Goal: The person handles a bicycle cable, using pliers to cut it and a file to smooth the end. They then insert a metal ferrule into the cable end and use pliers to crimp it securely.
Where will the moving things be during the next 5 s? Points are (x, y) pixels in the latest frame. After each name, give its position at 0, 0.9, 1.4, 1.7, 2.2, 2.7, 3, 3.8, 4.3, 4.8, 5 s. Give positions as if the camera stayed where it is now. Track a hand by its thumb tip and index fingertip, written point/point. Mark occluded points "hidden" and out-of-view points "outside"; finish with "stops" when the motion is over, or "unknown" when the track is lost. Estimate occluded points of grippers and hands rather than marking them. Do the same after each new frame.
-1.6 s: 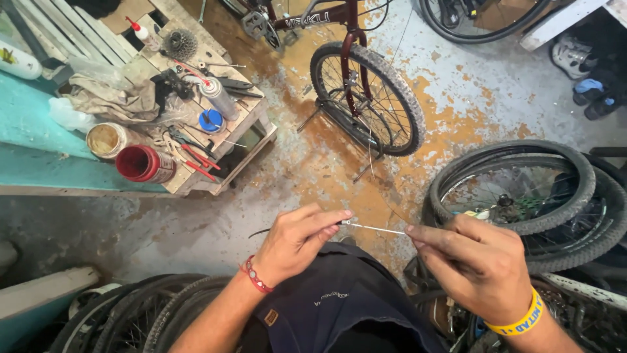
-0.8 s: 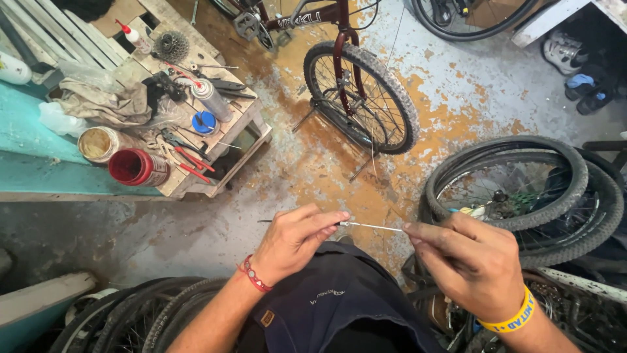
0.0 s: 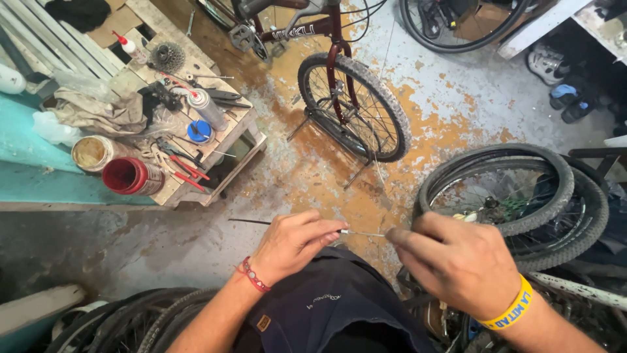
black cable housing: (259, 222) (290, 239) (286, 232) (284, 228) (293, 233) hidden hidden hidden (277, 235) (258, 223) (257, 238)
thin silver inner cable: (370, 234) (358, 270) (356, 276) (360, 274) (357, 271) (359, 266) (355, 270) (353, 271) (368, 262) (362, 254) (375, 257)
left hand: (334, 235)/(345, 224) (347, 268)/(355, 261) (344, 271)/(351, 267) (344, 271)/(354, 265) (342, 270)/(350, 259) (340, 263)/(343, 264) (338, 264)/(344, 265) (343, 269)/(342, 273) (344, 259)/(344, 258) (354, 258)/(351, 250) (344, 257)/(341, 253)
right hand: (400, 245)/(392, 234) (370, 279)/(373, 276) (367, 288)/(369, 283) (370, 283)/(373, 279) (368, 280)/(373, 278) (372, 270)/(376, 272) (367, 275)/(370, 277) (356, 279)/(363, 277) (392, 276)/(385, 260) (362, 268)/(358, 253) (406, 272)/(399, 262)

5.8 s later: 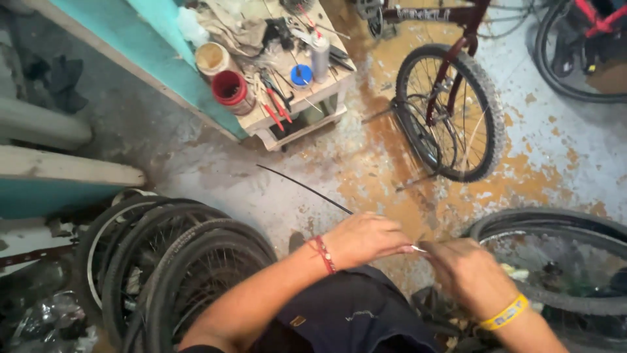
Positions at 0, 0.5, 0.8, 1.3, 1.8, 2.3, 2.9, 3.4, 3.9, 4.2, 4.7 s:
black cable housing: (323, 196) (261, 189) (259, 191) (270, 207) (280, 226) (288, 231) (293, 233) (290, 230) (308, 231) (365, 218) (380, 208)
thin silver inner cable: (420, 250) (372, 245) (357, 245) (382, 255) (391, 266) (392, 274) (383, 272) (399, 271) (444, 262) (509, 226) (540, 222)
left hand: (409, 253)/(406, 242) (331, 236)/(339, 226) (328, 243)/(340, 234) (336, 250)/(345, 239) (356, 268)/(361, 258) (370, 282)/(377, 268) (366, 280)/(375, 269) (366, 276)/(374, 262) (398, 261)/(406, 248) (345, 208)/(356, 189) (256, 251)/(264, 248)
right hand: (427, 259)/(419, 246) (384, 278)/(387, 239) (364, 265)/(361, 246) (415, 271)/(414, 264) (415, 275)/(414, 270) (403, 285)/(402, 275) (389, 286)/(387, 262) (412, 304)/(412, 265) (349, 281)/(357, 257) (393, 210)/(382, 200) (499, 186)/(477, 185)

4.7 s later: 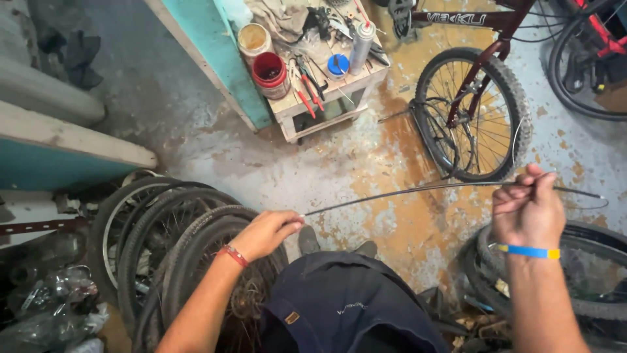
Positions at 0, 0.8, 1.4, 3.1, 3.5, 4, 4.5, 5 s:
black cable housing: (431, 187) (506, 170) (480, 177) (528, 77) (529, 90) (537, 84) (536, 89) (533, 76)
thin silver inner cable: (596, 204) outside outside hidden hidden hidden hidden hidden
left hand: (301, 224)/(305, 224) (337, 245)/(337, 236) (363, 237)/(352, 243) unknown
right hand: (552, 170)/(532, 168) (601, 139)/(574, 138) (597, 128)/(565, 129) outside outside outside outside outside

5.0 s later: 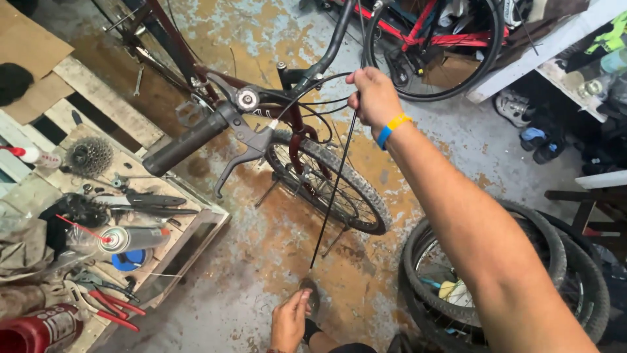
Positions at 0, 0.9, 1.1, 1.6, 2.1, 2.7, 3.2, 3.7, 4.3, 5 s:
black cable housing: (344, 157) (341, 149) (338, 153) (317, 159) (315, 152) (320, 166) (338, 182) stops
thin silver inner cable: hidden hidden hidden hidden hidden hidden hidden (293, 246) (295, 272) (325, 262)
left hand: (306, 292)/(312, 291) (311, 298)/(317, 299) (313, 291)/(312, 286) (293, 253)/(297, 250) (295, 239)/(294, 238) (292, 244)/(291, 238) (282, 259)/(278, 249) (250, 313)/(248, 306) (242, 335)/(246, 331) outside
right hand: (359, 71)/(351, 82) (355, 50)/(349, 63) (367, 72)/(366, 76) (299, 235)/(297, 223) (291, 258)/(288, 238) (290, 259)/(287, 247) (288, 259)/(283, 255) (278, 268)/(278, 255) (267, 282)/(261, 286) (299, 324)/(298, 324)

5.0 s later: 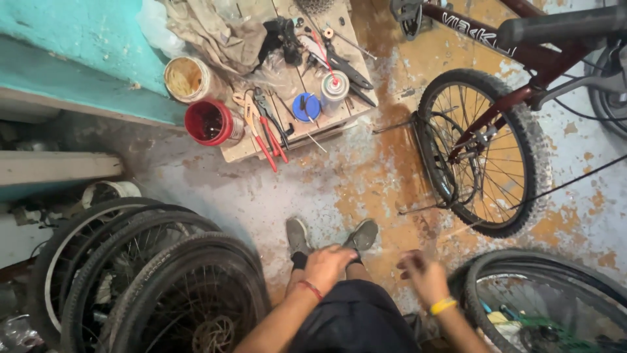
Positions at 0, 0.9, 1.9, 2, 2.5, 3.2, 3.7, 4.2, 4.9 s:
thin silver inner cable: (465, 228) hidden (344, 226) (344, 212) (345, 168) (347, 162) (351, 197) (366, 219) (369, 226)
curved metal cable guide tube: (307, 111) (307, 111) (307, 111) (307, 111) (307, 111) (311, 106) (308, 190) (324, 204) (329, 205)
left hand: (353, 256)/(354, 256) (358, 258)/(351, 263) (336, 225)/(327, 229) (340, 215)/(333, 218) (305, 106)/(304, 99) (312, 96)/(310, 93) (310, 185)/(311, 180) (335, 211)/(333, 189) (340, 216)/(341, 190)
right hand: (403, 259)/(400, 258) (364, 270)/(357, 252) (357, 228)/(352, 223) (345, 220)/(343, 213) (348, 183)/(340, 176) (347, 178)/(340, 173) (364, 215)/(354, 203) (384, 235)/(379, 227) (394, 242)/(385, 235)

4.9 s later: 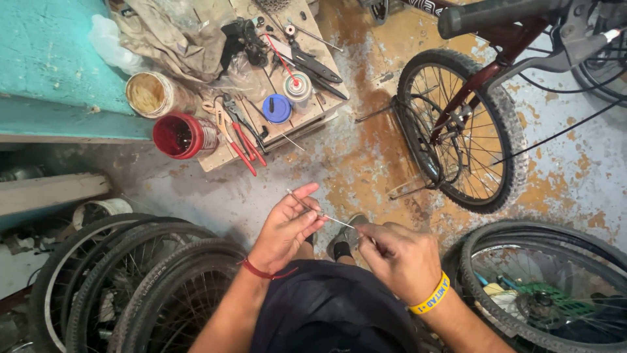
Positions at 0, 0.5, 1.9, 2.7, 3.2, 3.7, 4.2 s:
thin silver inner cable: (341, 223) (344, 225) (349, 227) (347, 227) (353, 228) (347, 224) (360, 167)
curved metal cable guide tube: (305, 205) (306, 204) (313, 204) (313, 204) (319, 209) (323, 203) (326, 205)
left hand: (315, 215)/(316, 188) (317, 215)/(318, 188) (323, 216)/(326, 188) (325, 218)/(328, 189) (318, 207)/(321, 189) (325, 204)/(329, 200) (332, 210)/(335, 207)
right hand: (366, 236)/(358, 230) (365, 239)/(359, 233) (357, 235)/(364, 247) (353, 235)/(359, 241) (367, 236)/(364, 237) (349, 238)/(343, 229) (348, 240)/(351, 216)

